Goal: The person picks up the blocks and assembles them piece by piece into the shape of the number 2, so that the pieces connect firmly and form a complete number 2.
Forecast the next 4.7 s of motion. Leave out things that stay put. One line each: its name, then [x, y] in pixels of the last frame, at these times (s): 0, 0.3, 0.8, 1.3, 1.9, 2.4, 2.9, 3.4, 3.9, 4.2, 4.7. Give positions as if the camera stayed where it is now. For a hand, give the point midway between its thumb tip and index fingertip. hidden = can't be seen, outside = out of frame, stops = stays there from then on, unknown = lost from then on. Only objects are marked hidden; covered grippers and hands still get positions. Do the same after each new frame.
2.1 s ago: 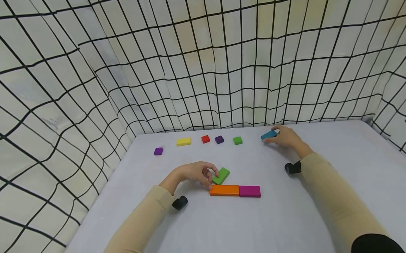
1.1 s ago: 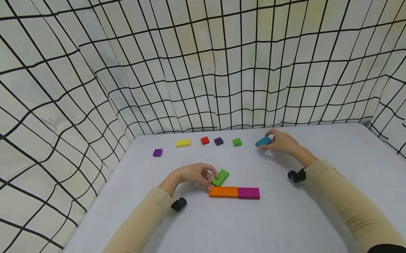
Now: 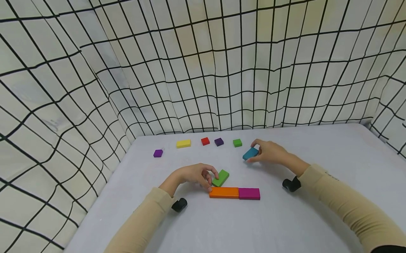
blue rectangular block: [251, 153] [246, 156] [241, 159] [237, 161] [234, 164] [233, 164] stops
right hand: [242, 154] [237, 156] [232, 159] [227, 161] [225, 165] stops

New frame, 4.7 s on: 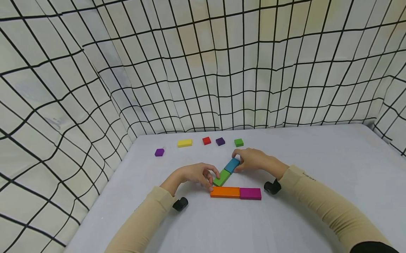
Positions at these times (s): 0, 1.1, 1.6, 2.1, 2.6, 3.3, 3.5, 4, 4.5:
right hand: [226, 165] [225, 165] [229, 158] [228, 148] [229, 141] [232, 140] stops

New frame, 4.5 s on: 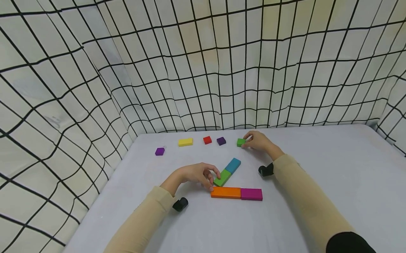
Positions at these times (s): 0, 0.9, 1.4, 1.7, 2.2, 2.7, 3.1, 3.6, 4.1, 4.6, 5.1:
small green square block: [241, 143] [242, 144] [242, 147] [241, 151] [239, 152] [239, 153] stops
right hand: [235, 142] [236, 144] [237, 148] [235, 150] [234, 152] [234, 154] stops

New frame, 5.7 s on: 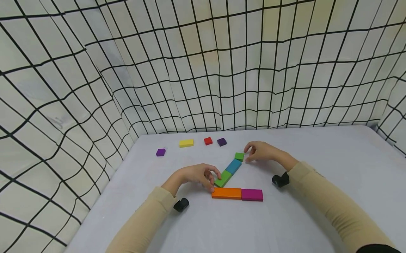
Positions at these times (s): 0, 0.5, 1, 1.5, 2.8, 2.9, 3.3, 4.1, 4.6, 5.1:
dark purple square block: [222, 142] [222, 142] [222, 142] [222, 142] [222, 142] [221, 142] [222, 143] [224, 139] [229, 141] [234, 141]
right hand: [237, 156] [239, 148] [233, 140] [226, 140] [216, 142] [216, 143] [216, 143] [219, 139] [223, 141] [228, 142]

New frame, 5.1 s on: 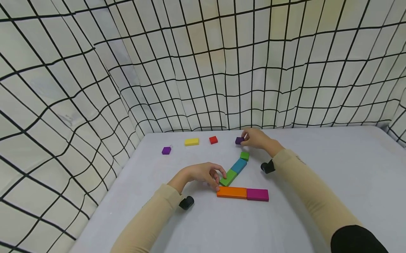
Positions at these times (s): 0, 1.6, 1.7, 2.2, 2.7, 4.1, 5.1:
dark purple square block: [239, 141] [245, 147] stops
right hand: [233, 141] [239, 147] [239, 148] [239, 149] [239, 149] [239, 148] [249, 149]

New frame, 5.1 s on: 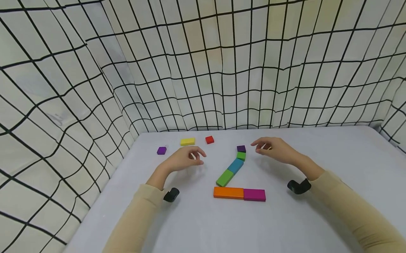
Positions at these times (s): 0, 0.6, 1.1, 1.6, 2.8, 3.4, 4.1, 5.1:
red square block: [209, 140] [209, 140] [209, 140] [209, 140] [208, 139] [211, 137] [218, 138] [228, 139]
left hand: [197, 160] [199, 146] [201, 136] [200, 136] [200, 140] [203, 137] [210, 138] [219, 139]
right hand: [246, 149] [238, 174] [230, 178] stops

